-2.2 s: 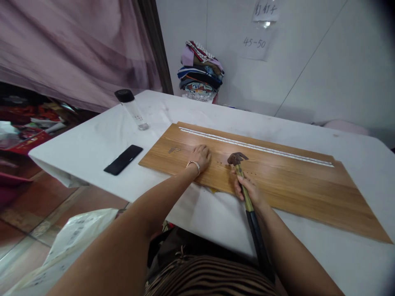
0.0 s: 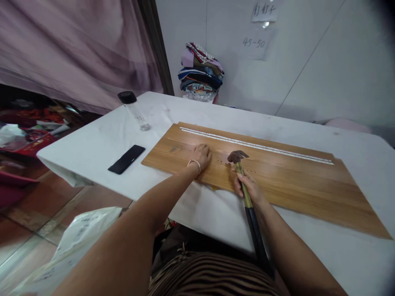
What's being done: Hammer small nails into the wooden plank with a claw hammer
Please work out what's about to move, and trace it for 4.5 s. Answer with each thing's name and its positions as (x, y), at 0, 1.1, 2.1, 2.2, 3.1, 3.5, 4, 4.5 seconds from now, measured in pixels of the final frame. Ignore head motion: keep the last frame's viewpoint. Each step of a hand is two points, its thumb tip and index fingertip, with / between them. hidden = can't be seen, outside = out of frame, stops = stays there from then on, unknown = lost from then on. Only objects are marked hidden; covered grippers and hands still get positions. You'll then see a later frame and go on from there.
claw hammer with yellow and black handle: (248, 203) (249, 203) (245, 201) (246, 200) (247, 200) (255, 195) (255, 190) (254, 191)
left hand: (210, 152)/(210, 151) (209, 152)/(210, 151) (183, 150)/(186, 148) (177, 150)/(179, 149) (180, 151)/(179, 148) (177, 157)/(177, 157) (221, 165)/(222, 165) (227, 160)/(228, 162)
right hand: (236, 173)/(233, 171) (236, 173)/(232, 172) (235, 173)/(231, 171) (234, 172)/(230, 171) (238, 170)/(233, 170) (249, 166)/(242, 164) (251, 162)/(246, 162) (249, 162)/(244, 162)

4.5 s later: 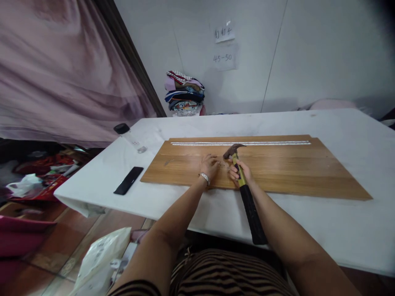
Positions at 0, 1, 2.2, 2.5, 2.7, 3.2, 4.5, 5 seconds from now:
claw hammer with yellow and black handle: (243, 184) (242, 187) (246, 195) (243, 198) (243, 198) (244, 198) (241, 198) (241, 198)
left hand: (218, 162)/(219, 164) (219, 164)/(221, 165) (206, 160)/(207, 158) stops
right hand: (233, 159)/(230, 160) (231, 161)/(227, 162) (232, 170)/(228, 168) (230, 173)/(227, 170) (228, 172)/(226, 170) (229, 172)/(227, 170) (225, 173)/(224, 171) (224, 174)/(224, 171)

